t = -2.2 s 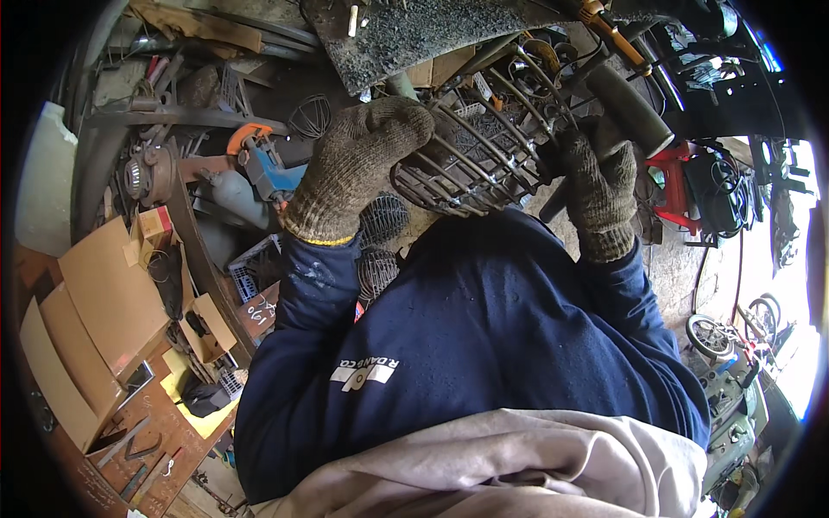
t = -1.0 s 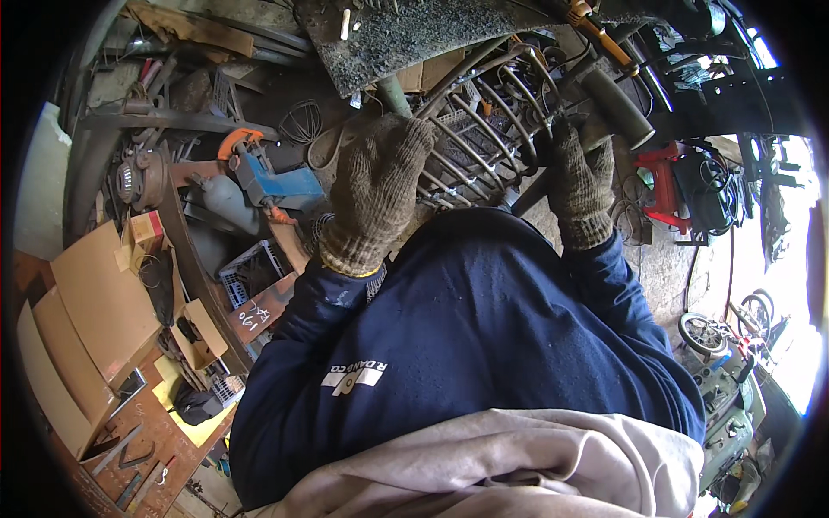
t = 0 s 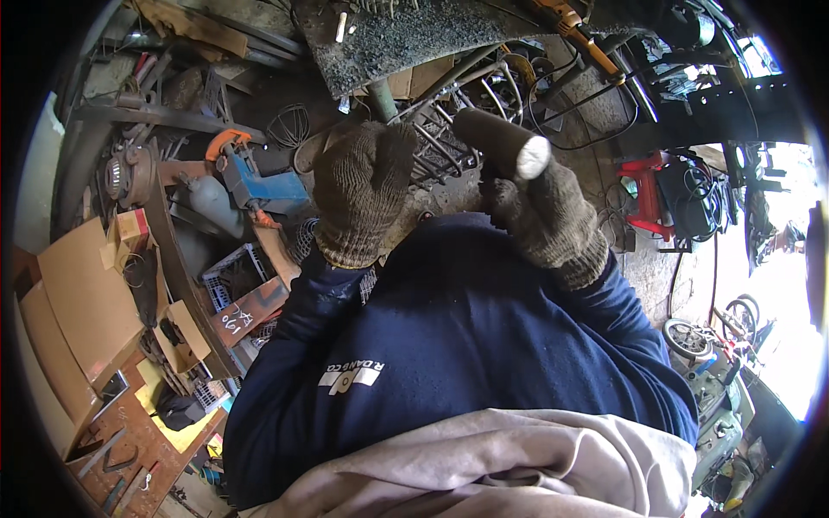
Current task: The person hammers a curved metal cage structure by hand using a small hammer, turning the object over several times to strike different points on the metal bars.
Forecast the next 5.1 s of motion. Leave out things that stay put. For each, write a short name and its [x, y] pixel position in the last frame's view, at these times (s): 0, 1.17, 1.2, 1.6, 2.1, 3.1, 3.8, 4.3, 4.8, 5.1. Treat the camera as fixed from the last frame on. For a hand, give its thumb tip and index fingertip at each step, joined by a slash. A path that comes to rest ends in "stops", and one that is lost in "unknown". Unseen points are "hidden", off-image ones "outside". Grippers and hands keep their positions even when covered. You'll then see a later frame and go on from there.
curved metal bar cage: [453, 123] [456, 135] [458, 135] [479, 135] [474, 143] [486, 154] [486, 161] [481, 153] [472, 147] [472, 152]
metal hammer with cylindrical head: [500, 155] [569, 149] [572, 150] [605, 155] [606, 152] [601, 143] [589, 141] [570, 139] [566, 132] [561, 136]
left hand: [400, 135]/[390, 133] [373, 133]/[375, 126] [371, 129]/[376, 125] [402, 148]/[399, 127] [399, 122]/[417, 119] [426, 146]/[448, 119] [456, 175]/[456, 128] [451, 164]/[439, 117] [427, 137]/[431, 135] [437, 147]/[432, 136]
right hand: [491, 184]/[496, 145] [565, 142]/[567, 113] [568, 147]/[566, 117] [588, 145]/[581, 123] [584, 145]/[567, 126] [589, 145]/[561, 127] [550, 136]/[536, 134] [559, 123]/[544, 117] [558, 115]/[543, 115] [550, 128]/[550, 111]

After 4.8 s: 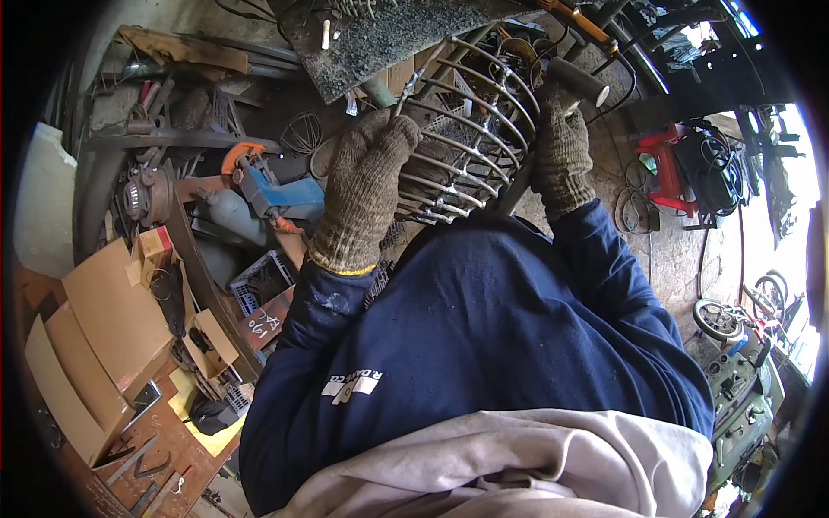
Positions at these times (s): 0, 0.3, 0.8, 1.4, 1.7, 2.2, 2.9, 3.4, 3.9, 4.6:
curved metal bar cage: [459, 132] [458, 136] [436, 132] [430, 147] [415, 143] [416, 154] [415, 138] [406, 132] [420, 146] [432, 150]
metal hammer with cylindrical head: [560, 106] [554, 110] [524, 142] [491, 158] [521, 155] [544, 141] [489, 144] [502, 147] [549, 136] [561, 150]
left hand: [403, 126]/[411, 125] [411, 134]/[409, 125] [411, 140]/[395, 128] [407, 163]/[390, 147] [370, 157]/[367, 149] [353, 165]/[358, 155] [389, 160]/[376, 148] [369, 155]/[364, 153] [355, 158]/[360, 155] [392, 132]/[396, 112]
right hand: [547, 88]/[535, 92] [540, 103]/[541, 86] [506, 167]/[503, 118] [487, 192]/[487, 137] [508, 176]/[504, 114] [520, 144]/[525, 100] [476, 168]/[481, 135] [497, 154]/[481, 109] [518, 140]/[517, 104] [516, 144]/[516, 123]

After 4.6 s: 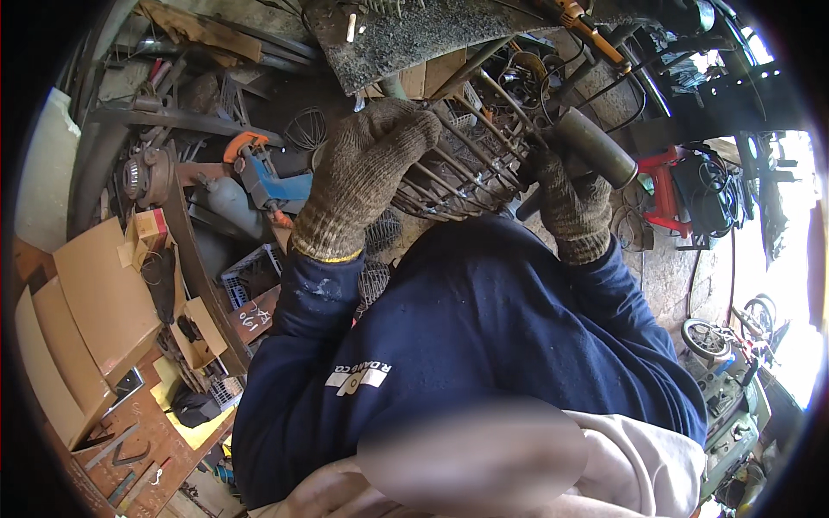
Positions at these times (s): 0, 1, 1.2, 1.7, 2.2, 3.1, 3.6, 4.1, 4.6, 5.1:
curved metal bar cage: [460, 149] [471, 145] [465, 137] [451, 130] [442, 130] [446, 143] [462, 136] [448, 129] [444, 142] [440, 144]
metal hammer with cylindrical head: [579, 161] [584, 162] [556, 137] [536, 150] [536, 139] [563, 142] [546, 157] [539, 135] [556, 151] [554, 132]
left hand: [429, 125]/[430, 108] [443, 153]/[429, 122] [436, 150]/[415, 127] [430, 143]/[411, 125] [405, 130]/[391, 123] [395, 135]/[389, 127] [440, 142]/[416, 138] [413, 133]/[402, 132] [386, 131]/[385, 119] [366, 101]/[393, 100]
right hand: [538, 151]/[538, 132] [542, 150]/[540, 132] [530, 132]/[536, 101] [516, 155]/[508, 118] [520, 149]/[507, 111] [538, 139]/[538, 111] [519, 154]/[510, 118] [520, 135]/[513, 103] [542, 143]/[535, 120] [521, 131]/[519, 94]

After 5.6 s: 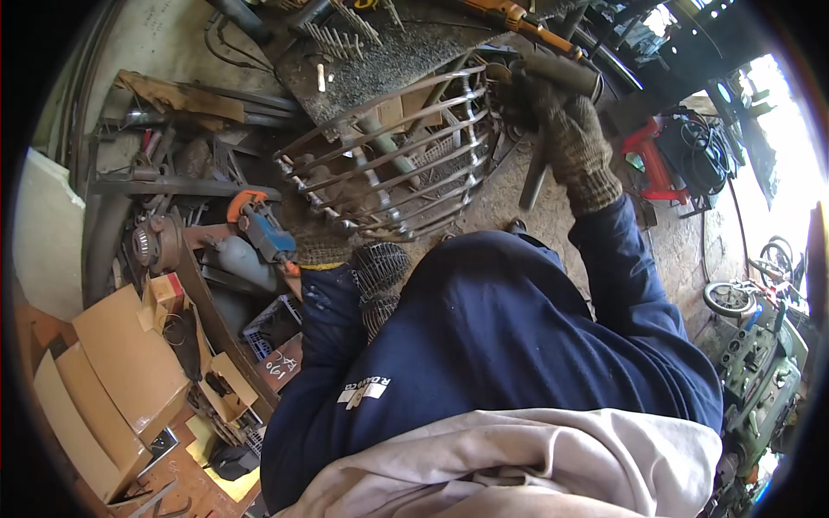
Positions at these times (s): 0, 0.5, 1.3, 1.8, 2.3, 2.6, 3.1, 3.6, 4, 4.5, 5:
curved metal bar cage: [391, 158] [455, 128] [529, 112] [524, 114] [513, 121] [511, 124] [492, 119] [515, 113] [513, 101] [453, 60] [395, 72]
metal hammer with cylindrical head: [549, 114] [588, 137] [645, 136] [641, 132] [625, 121] [630, 122] [611, 126] [580, 143] [570, 162] [535, 142] [497, 138]
left hand: [279, 187]/[295, 176] [385, 141]/[422, 128] [499, 133]/[528, 126] [498, 131]/[527, 124] [508, 142]/[536, 132] [507, 143]/[534, 132] [440, 144]/[462, 126] [436, 147]/[482, 105] [461, 131]/[490, 102] [324, 83]/[341, 63] [278, 67]/[296, 60]
right hand: [534, 90]/[520, 83] [559, 137]/[542, 125] [620, 131]/[604, 114] [611, 126]/[593, 124] [586, 137]/[571, 122] [584, 132]/[567, 128] [597, 96]/[572, 109] [583, 84]/[560, 86] [557, 91]/[540, 92] [512, 61]/[492, 67] [443, 55]/[437, 64]

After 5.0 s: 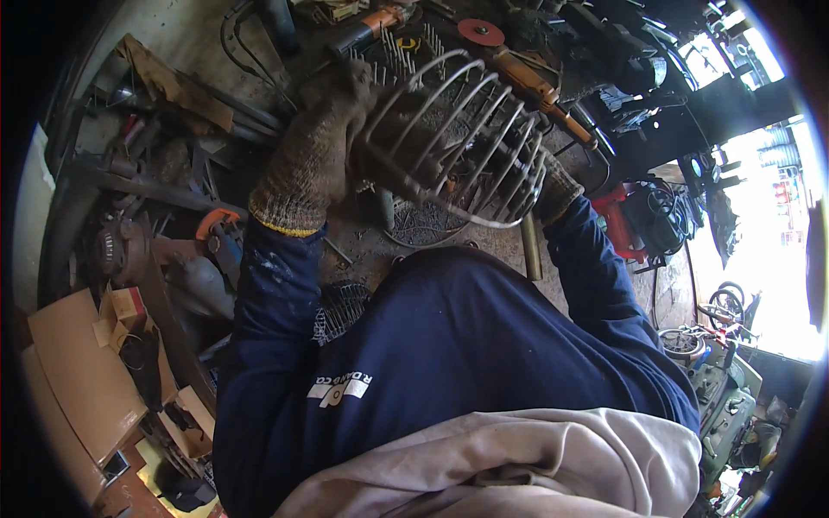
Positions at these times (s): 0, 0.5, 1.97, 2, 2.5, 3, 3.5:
curved metal bar cage: [453, 140] [374, 155] [405, 108] [403, 106] [401, 92] stops
metal hammer with cylindrical head: [528, 223] [508, 128] [540, 108] stops
left hand: [363, 106]/[373, 100] [271, 179]/[288, 163] [380, 141]/[389, 134] [378, 139]/[387, 133] [385, 131]/[391, 134] [350, 122]/[348, 131] [375, 45]/[356, 29]
right hand: [497, 134]/[484, 137] [475, 101]/[469, 101] [429, 45]/[414, 62] [423, 42]/[411, 59] [431, 43]/[437, 25] [481, 120]/[490, 86] [489, 161]/[501, 140]

